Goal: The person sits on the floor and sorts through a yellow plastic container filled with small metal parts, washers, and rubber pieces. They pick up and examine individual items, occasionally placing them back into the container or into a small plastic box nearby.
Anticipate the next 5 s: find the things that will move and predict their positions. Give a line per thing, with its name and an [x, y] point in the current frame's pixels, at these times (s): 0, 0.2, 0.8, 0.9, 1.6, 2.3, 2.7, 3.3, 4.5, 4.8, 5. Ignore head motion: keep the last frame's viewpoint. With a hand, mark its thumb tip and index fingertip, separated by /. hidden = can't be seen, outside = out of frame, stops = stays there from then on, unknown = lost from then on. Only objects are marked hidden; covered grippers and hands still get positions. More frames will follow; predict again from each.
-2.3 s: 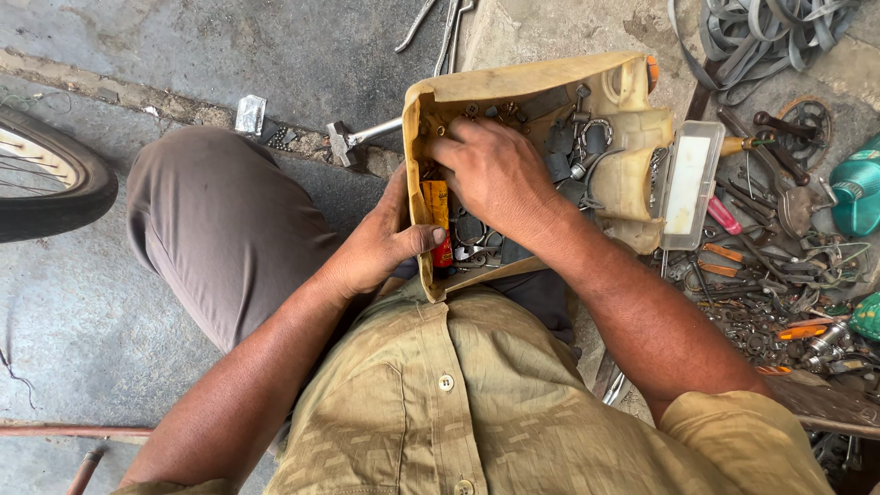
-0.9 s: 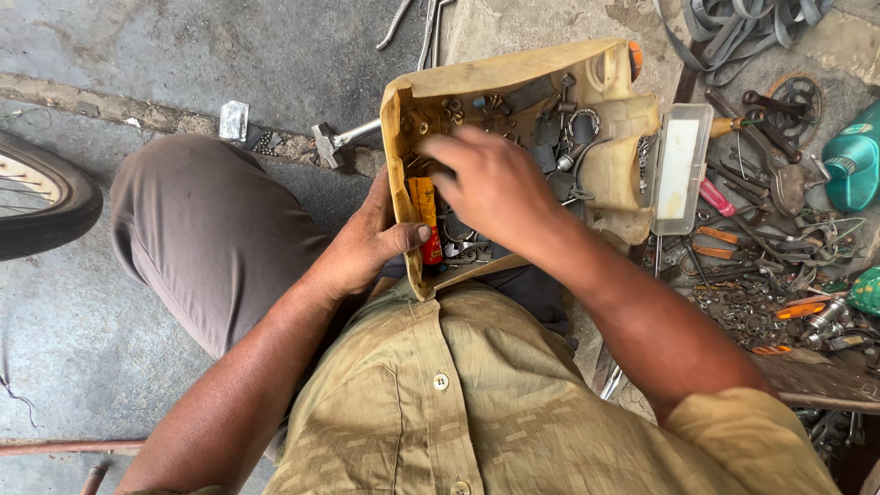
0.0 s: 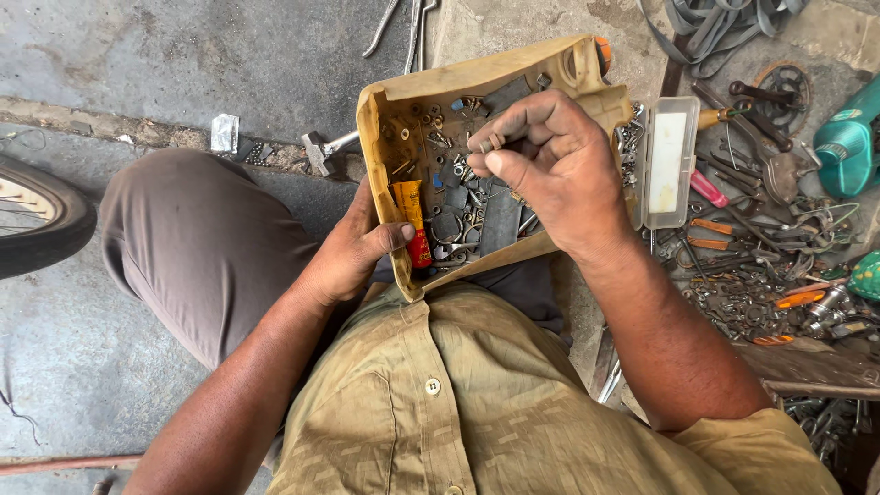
small brass fitting: [491, 143] [495, 142] [683, 76] [685, 123] hidden hidden hidden hidden hidden hidden hidden
right hand: [491, 158]/[501, 129] [487, 161]/[490, 133] [666, 108]/[671, 86] [668, 135]/[676, 120] [518, 191]/[533, 139] [447, 251]/[424, 204] [557, 181]/[535, 166] [532, 181]/[526, 171] [674, 93]/[668, 79] [639, 166]/[641, 163] [633, 172]/[634, 167]

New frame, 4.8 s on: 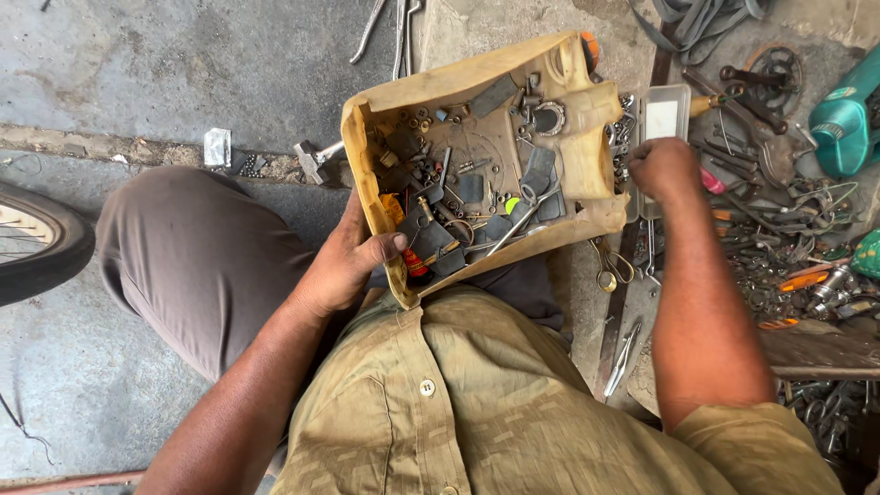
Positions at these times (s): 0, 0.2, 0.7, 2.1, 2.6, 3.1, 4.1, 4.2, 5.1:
right hand: [629, 159]/[632, 156] [625, 165]/[625, 161] [649, 141]/[643, 134] [539, 193]/[536, 194] [555, 138]/[509, 126] [585, 79]/[567, 63] [481, 251]/[468, 209] [479, 253]/[467, 212] [426, 259]/[411, 174]

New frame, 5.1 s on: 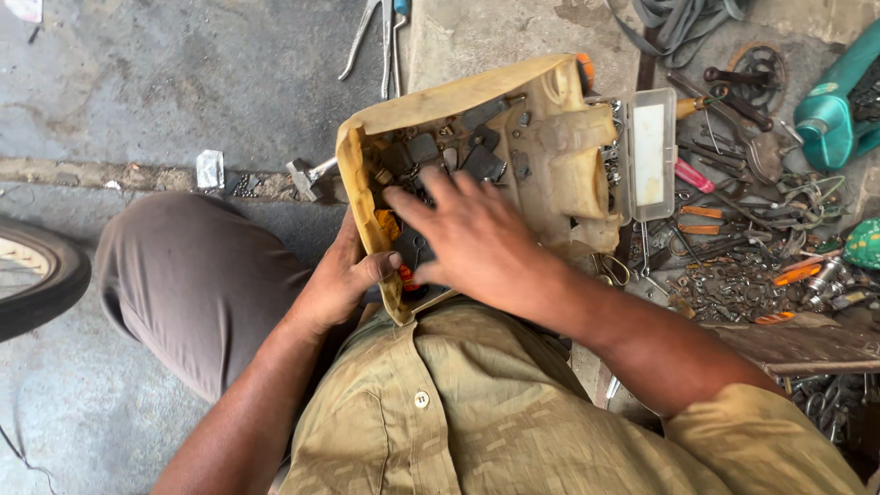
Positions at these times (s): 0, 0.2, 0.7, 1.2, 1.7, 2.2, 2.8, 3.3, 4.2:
yellow plastic container: [474, 182] [478, 183] [472, 181] [473, 181] [476, 181] [469, 187] [419, 103] [427, 161] [435, 180]
red and yellow glue tube: [396, 247] [397, 243] [396, 252] [395, 253] [394, 252] [380, 244] [351, 10] [405, 69] [432, 105]
long metal axle bolt: hidden hidden [406, 200] [434, 224] [437, 171] [438, 151] [445, 105] [442, 190] [421, 218]
left hand: [397, 263]/[377, 189] [398, 264]/[376, 188] [393, 262]/[374, 187] [393, 263]/[371, 188] [390, 264]/[372, 186] [372, 247]/[368, 180] [294, 192]/[308, 129] [341, 200]/[328, 112] [333, 198]/[351, 129]
right hand: [418, 275]/[399, 192] [414, 273]/[401, 204] [458, 214]/[448, 175] [504, 186]/[497, 168] [510, 203]/[487, 201] [459, 132]/[448, 59] [519, 95]/[541, 71] [491, 212]/[528, 197] [448, 144]/[456, 87]

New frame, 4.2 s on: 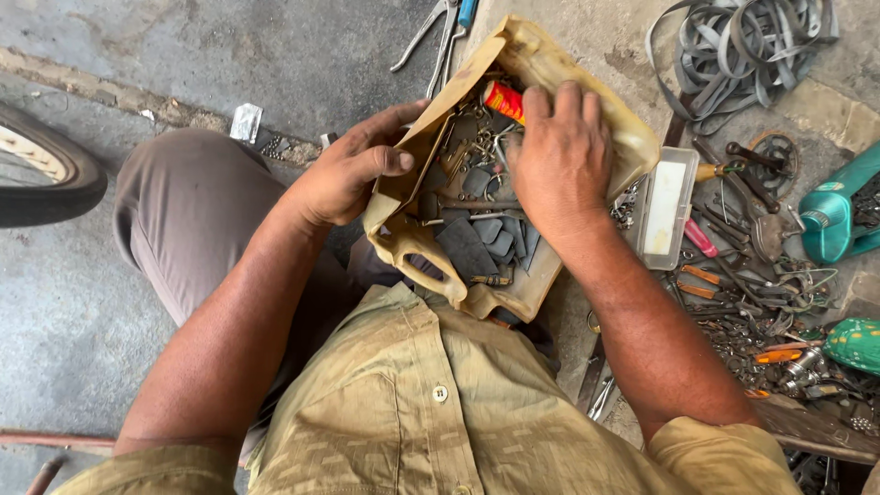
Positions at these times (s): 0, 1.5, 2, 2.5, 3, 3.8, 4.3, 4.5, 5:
yellow plastic container: [502, 172] [510, 174] [512, 170] [516, 165] [516, 161] [527, 165] stops
red and yellow glue tube: [509, 103] [485, 262] [488, 259] [495, 252] [493, 250] [500, 253] [493, 248] stops
long metal axle bolt: [478, 205] [520, 208] [536, 203] [550, 197] [542, 196] [552, 195] [559, 194] [555, 196] [547, 199]
left hand: [410, 163]/[428, 106] [423, 168]/[432, 109] [423, 170]/[431, 107] [425, 165]/[440, 107] [427, 157]/[438, 104] [440, 170]/[444, 100] [433, 170]/[439, 100] stops
right hand: [512, 144]/[537, 92] [554, 144]/[552, 142] [590, 124]/[599, 120] [632, 200]/[639, 193] [659, 198]/[656, 193] [554, 170]/[554, 120] [524, 239]/[518, 192] [546, 211]/[543, 171] [527, 218]/[506, 177]

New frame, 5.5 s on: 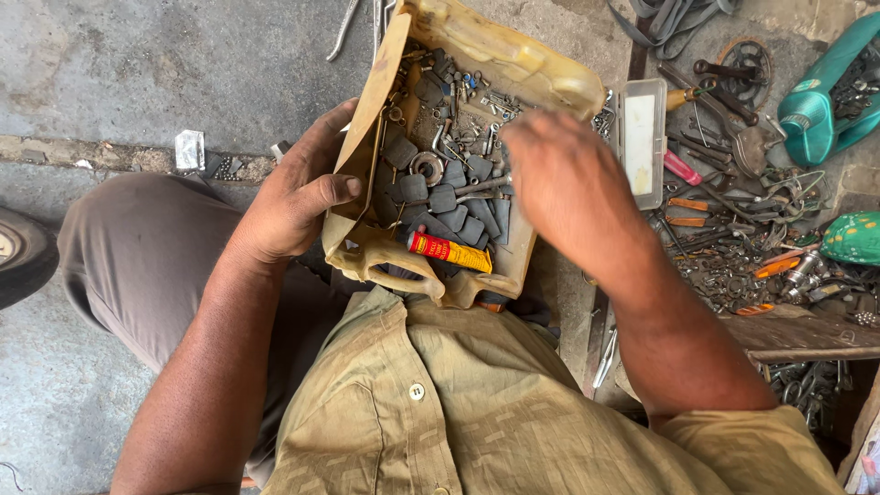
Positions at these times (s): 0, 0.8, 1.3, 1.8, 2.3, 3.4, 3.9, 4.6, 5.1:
right hand: [526, 149]/[512, 137] [460, 143]/[468, 117] [480, 105]/[484, 105] [624, 50]/[593, 41] [471, 122]/[474, 94] [449, 135]/[413, 112] [456, 131]/[448, 119] [435, 125]/[437, 110] [481, 82]/[480, 73]

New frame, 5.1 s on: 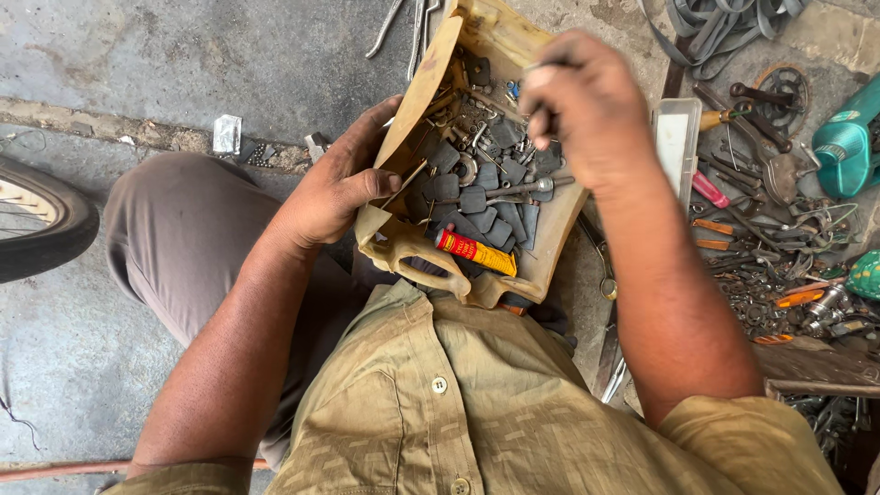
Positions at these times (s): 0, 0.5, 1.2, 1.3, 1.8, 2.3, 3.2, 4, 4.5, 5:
long metal axle bolt: [527, 188] [507, 190] hidden hidden hidden [504, 192] [510, 193] [521, 187] [527, 184] [536, 179]
right hand: [530, 83]/[530, 74] [473, 118]/[460, 88] [473, 126]/[455, 103] [469, 125]/[452, 104] [459, 125]/[461, 110] [475, 124]/[473, 112] [485, 122]/[471, 103] [442, 128]/[453, 104] [659, 78]/[668, 57] [647, 177]/[643, 170]

